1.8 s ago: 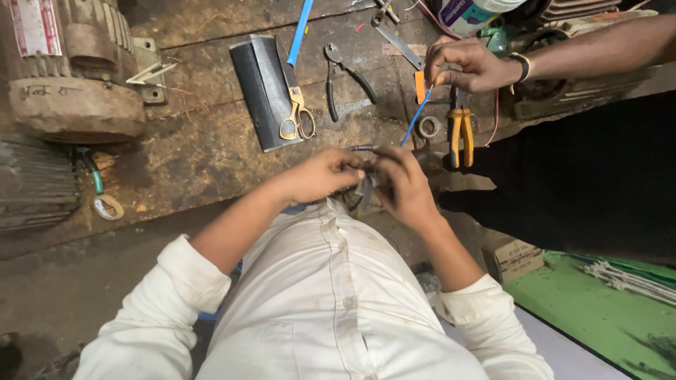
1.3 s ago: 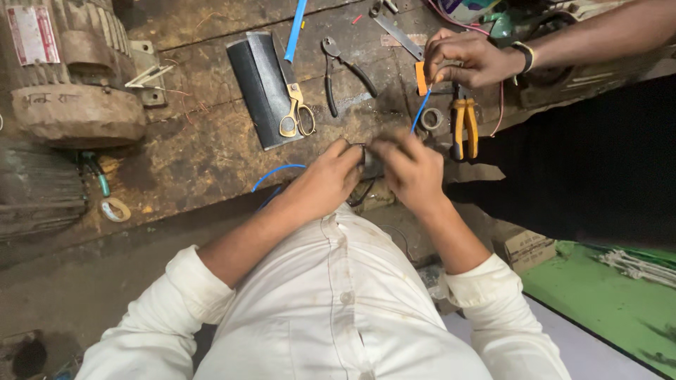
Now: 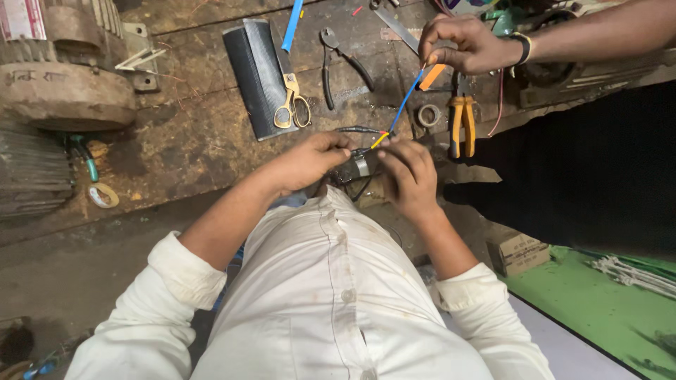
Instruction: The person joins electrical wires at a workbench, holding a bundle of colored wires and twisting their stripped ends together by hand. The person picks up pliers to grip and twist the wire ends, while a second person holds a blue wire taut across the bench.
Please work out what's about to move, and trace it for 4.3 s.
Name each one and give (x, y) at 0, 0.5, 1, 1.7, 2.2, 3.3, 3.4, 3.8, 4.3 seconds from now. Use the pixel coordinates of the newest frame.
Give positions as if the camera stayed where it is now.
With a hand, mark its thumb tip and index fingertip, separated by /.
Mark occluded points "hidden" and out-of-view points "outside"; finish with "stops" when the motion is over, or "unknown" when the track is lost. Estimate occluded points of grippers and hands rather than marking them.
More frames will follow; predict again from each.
grey insulating tape strip: (361, 165) (357, 186) (372, 142) (370, 170) (371, 127) (370, 146) (365, 140) (357, 131) (359, 155)
left hand: (347, 156)/(353, 151) (353, 156)/(350, 147) (362, 170)/(360, 153) (358, 171)/(363, 173) (357, 167)/(355, 154) (352, 166)/(357, 153) (357, 166)/(357, 154) (363, 159)/(357, 145) (352, 151)/(352, 149)
right hand: (380, 166)/(377, 155) (369, 174)/(363, 168) (381, 140)/(374, 125) (371, 178)/(368, 172) (362, 134)/(372, 124) (374, 143)/(374, 134) (372, 134)/(375, 127) (381, 145)/(383, 120) (370, 174)/(363, 164)

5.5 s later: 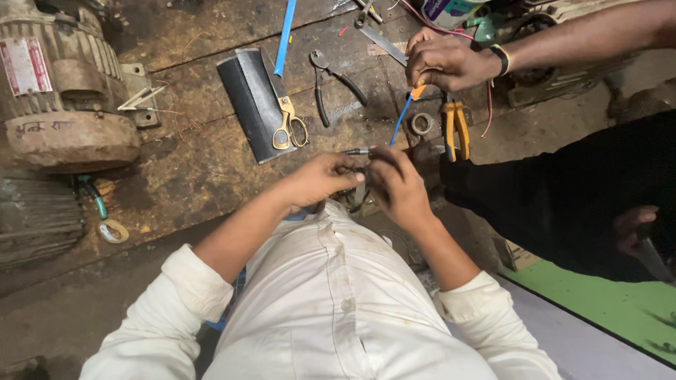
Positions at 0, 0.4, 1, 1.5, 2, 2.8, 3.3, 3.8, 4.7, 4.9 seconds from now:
grey insulating tape strip: (360, 188) (360, 159) (361, 157) (359, 157) (352, 171) (353, 172) (361, 164) hidden hidden hidden
left hand: (358, 178)/(359, 174) (352, 169)/(354, 168) (357, 177)/(352, 163) (354, 180)/(354, 162) (345, 178)/(344, 164) (346, 177)/(347, 160) (353, 183)/(350, 170) (354, 174)/(350, 161) (349, 176)/(349, 158) (353, 176)/(353, 161)
right hand: (372, 181)/(370, 163) (365, 186)/(359, 177) (369, 149)/(367, 138) (380, 171)/(383, 167) (427, 224)/(420, 227) (407, 217)/(402, 197) (371, 162)/(365, 151) (375, 162)/(367, 147) (364, 155)/(357, 145) (362, 156)/(360, 146)

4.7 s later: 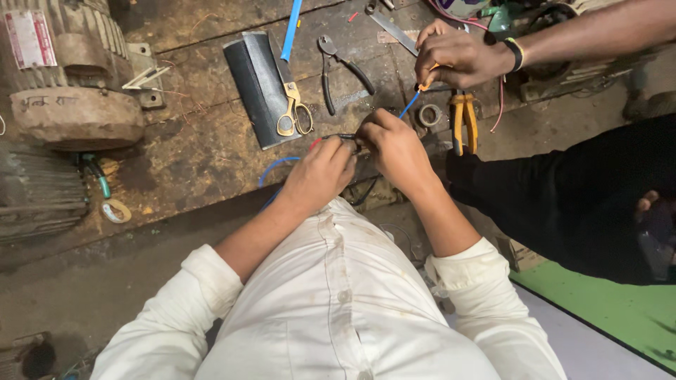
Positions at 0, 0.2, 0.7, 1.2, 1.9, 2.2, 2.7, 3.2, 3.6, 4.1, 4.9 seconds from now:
bundle of colored wires: (355, 144) (355, 142) (364, 151) (358, 145) (373, 155) (372, 154) (376, 151) (353, 148) (343, 134) (346, 132) (345, 146)
left hand: (352, 163)/(353, 145) (356, 165)/(357, 149) (354, 162)/(359, 162) (356, 164)/(352, 152) (364, 156)/(368, 159) (363, 158)/(355, 160) (367, 161)/(364, 154) (345, 169)/(343, 139) (356, 153)/(353, 149) (351, 148)/(359, 150) (329, 154)/(331, 160)
right hand: (369, 143)/(362, 133) (367, 144)/(365, 134) (379, 170)/(372, 154) (373, 145)/(368, 135) (374, 166)/(374, 162) (370, 164)/(370, 167) (391, 160)/(395, 144) (373, 152)/(365, 119) (359, 134)/(356, 118) (359, 129)/(354, 113) (363, 158)/(361, 139)

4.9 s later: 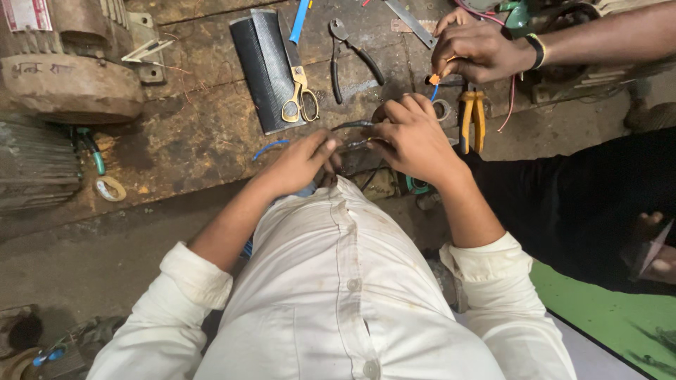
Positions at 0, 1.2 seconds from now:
bundle of colored wires: (353, 137) (353, 123)
right hand: (370, 151)/(370, 131) (415, 160)/(413, 157)

